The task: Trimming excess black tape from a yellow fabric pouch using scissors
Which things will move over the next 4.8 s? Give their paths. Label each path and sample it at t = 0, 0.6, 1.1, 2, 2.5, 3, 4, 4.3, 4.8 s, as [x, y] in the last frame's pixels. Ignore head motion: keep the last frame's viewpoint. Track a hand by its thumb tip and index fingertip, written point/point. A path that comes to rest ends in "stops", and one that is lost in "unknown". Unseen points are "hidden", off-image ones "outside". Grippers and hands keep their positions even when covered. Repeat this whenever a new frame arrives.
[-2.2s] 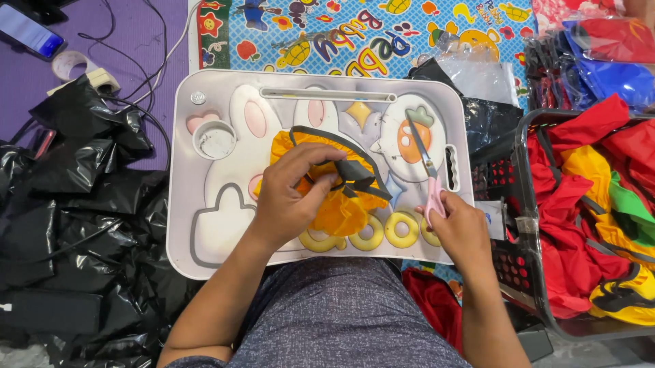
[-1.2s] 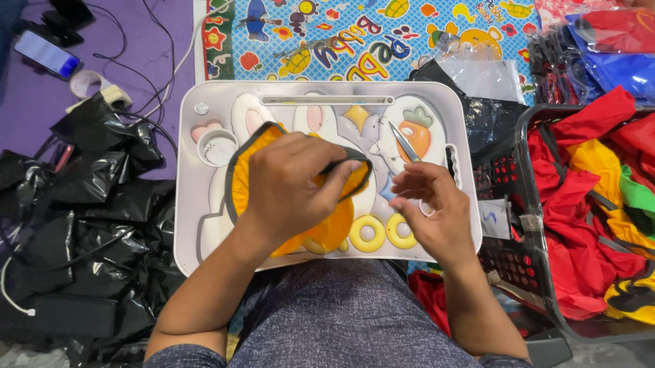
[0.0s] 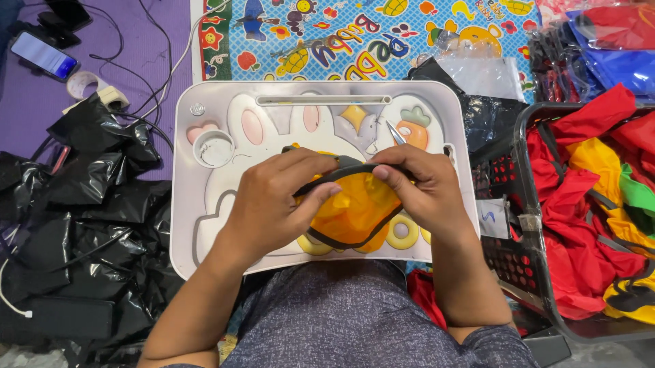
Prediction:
yellow fabric pouch with dark trim: [350, 204] [340, 200] [344, 194] [352, 213] [350, 213] [345, 203] [338, 173] [348, 168] [325, 170]
left hand: [335, 183]/[340, 167] [330, 170]/[334, 179] [320, 170]/[318, 181] [330, 181]/[343, 185] [325, 177]/[336, 174] [320, 183]/[322, 180] [216, 130]/[204, 136] [255, 165]/[243, 137] [202, 134]/[184, 141]
right hand: [377, 167]/[371, 163] [364, 169]/[356, 166] [354, 180]/[353, 195] [373, 176]/[363, 184] [366, 182]/[370, 173] [384, 166]/[401, 172] [434, 128]/[446, 105] [440, 104]/[499, 57] [448, 127]/[448, 124]

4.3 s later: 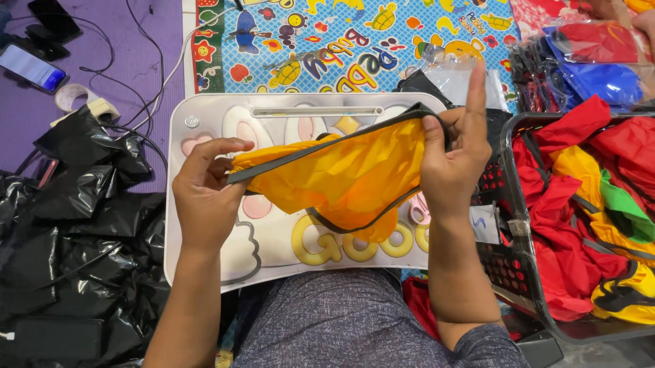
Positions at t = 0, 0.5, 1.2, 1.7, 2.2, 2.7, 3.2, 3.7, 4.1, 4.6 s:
yellow fabric pouch with dark trim: [343, 177] [320, 180] [316, 191] [307, 201] [299, 212] [304, 163] [293, 119] [272, 142] [311, 180] [307, 199]
left hand: [251, 175]/[240, 149] [197, 145]/[179, 152] [217, 149]/[201, 149] [241, 190]/[240, 177] [165, 177]/[186, 209] [223, 193]/[270, 104] [192, 153]/[226, 82] [135, 137]/[147, 100] [241, 176]/[249, 202] [227, 223]/[220, 246]
right hand: [430, 115]/[484, 71] [438, 136]/[437, 133] [406, 161]/[414, 163] [394, 164]/[394, 159] [411, 166]/[402, 180] [381, 188]/[384, 191] [327, 188]/[342, 185] [400, 170]/[390, 154] [395, 179]/[377, 163] [367, 191]/[358, 185]

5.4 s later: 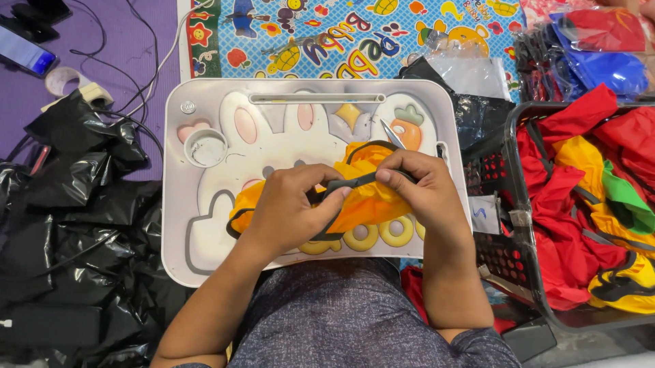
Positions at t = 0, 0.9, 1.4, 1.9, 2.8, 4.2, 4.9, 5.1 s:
left hand: [344, 190]/[345, 186] [318, 173]/[330, 170] [331, 187]/[340, 165] [337, 185]/[348, 169] [342, 176]/[349, 170] [343, 178]/[354, 174] [333, 164]/[337, 163] [326, 161]/[332, 162]
right hand: [379, 171]/[377, 178] [366, 166]/[362, 156] [365, 173]/[363, 167] [355, 185]/[356, 175] [365, 181]/[362, 182] [378, 175]/[374, 180] [438, 170]/[436, 168] [428, 195]/[435, 187]

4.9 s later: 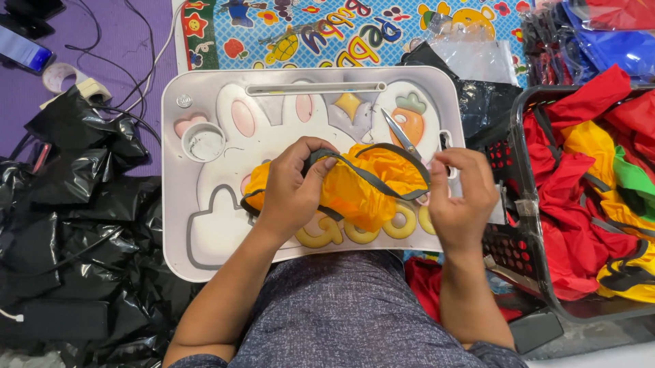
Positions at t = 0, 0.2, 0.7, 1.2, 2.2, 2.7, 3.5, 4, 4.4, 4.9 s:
yellow fabric pouch with dark trim: [343, 189] [337, 190] [324, 191] [326, 193] [332, 193] [327, 190] [329, 192] [332, 190] stops
pink-handled scissors: [413, 153] [413, 153] [413, 160] [444, 163] [383, 189] [385, 185] [382, 185] [387, 187] [396, 186] [393, 186]
left hand: [330, 156]/[335, 155] [323, 153]/[329, 154] [301, 151]/[309, 152] [312, 160]/[324, 161] [325, 163]/[339, 161] [324, 159]/[338, 155] [327, 161]/[340, 159] [330, 160]/[340, 157] [330, 161]/[339, 154] [325, 156]/[336, 145]
right hand: [439, 160]/[437, 157] [430, 185]/[438, 176] [416, 199]/[425, 187] [429, 210]/[432, 185] [402, 234]/[404, 209] [403, 226]/[404, 203] [403, 228]/[406, 204] [407, 230]/[407, 204] [413, 226]/[408, 207] [405, 228]/[413, 205]

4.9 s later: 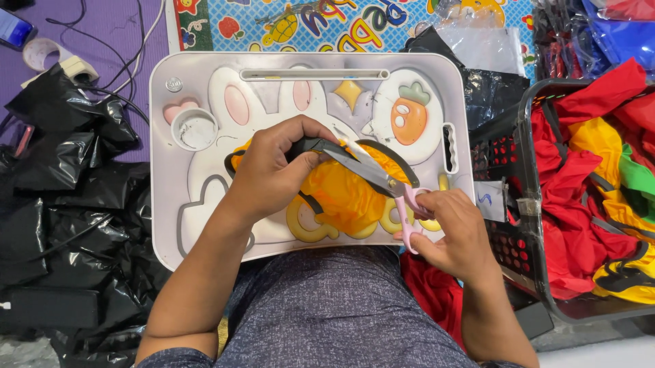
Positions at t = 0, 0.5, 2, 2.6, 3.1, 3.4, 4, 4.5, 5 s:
yellow fabric pouch with dark trim: [333, 187] [328, 190] [328, 194] [329, 191] [326, 186] [325, 182] [336, 179] [336, 180] [335, 173]
pink-handled scissors: [393, 186] [392, 184] [390, 191] [408, 188] [423, 171] [453, 173] [429, 180] [430, 178] [411, 152]
left hand: [322, 151]/[334, 140] [315, 162]/[333, 152] [321, 171]/[332, 158] [318, 171]/[329, 161] [320, 173]/[329, 156] [309, 166]/[319, 141] [328, 169]/[334, 148] [307, 172]/[322, 156] [332, 194]/[336, 191]
right hand: [404, 228]/[413, 204] [418, 215]/[427, 194] [415, 217]/[422, 200] [425, 216]/[431, 203] [433, 212]/[441, 199] [460, 208]/[466, 197] [435, 222]/[442, 209] [435, 222]/[447, 214] [373, 197]/[373, 189]

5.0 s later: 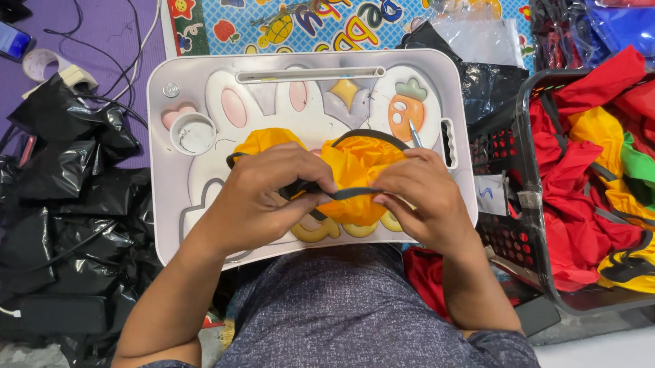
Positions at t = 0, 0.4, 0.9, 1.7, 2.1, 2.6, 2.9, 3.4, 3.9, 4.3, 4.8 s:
yellow fabric pouch with dark trim: [333, 174] [337, 193] [312, 181] [307, 190] [323, 195] [331, 201] [329, 199] [282, 183] [306, 176] [302, 181] [292, 175]
left hand: [330, 195]/[334, 192] [264, 171]/[279, 154] [262, 168]/[249, 190] [256, 197]/[246, 211] [314, 190]/[295, 162] [269, 171]/[272, 184] [239, 158]/[235, 176] [362, 194]/[358, 193] [259, 175]/[238, 189] [236, 165]/[233, 170] [304, 183]/[301, 198]
right hand: [372, 196]/[372, 188] [423, 158]/[422, 170] [445, 172]/[439, 178] [471, 184]/[468, 196] [434, 179]/[436, 179] [430, 184]/[437, 193] [447, 177]/[451, 189] [378, 185]/[388, 192] [431, 173]/[435, 183] [404, 188]/[403, 182] [382, 185]/[384, 191]

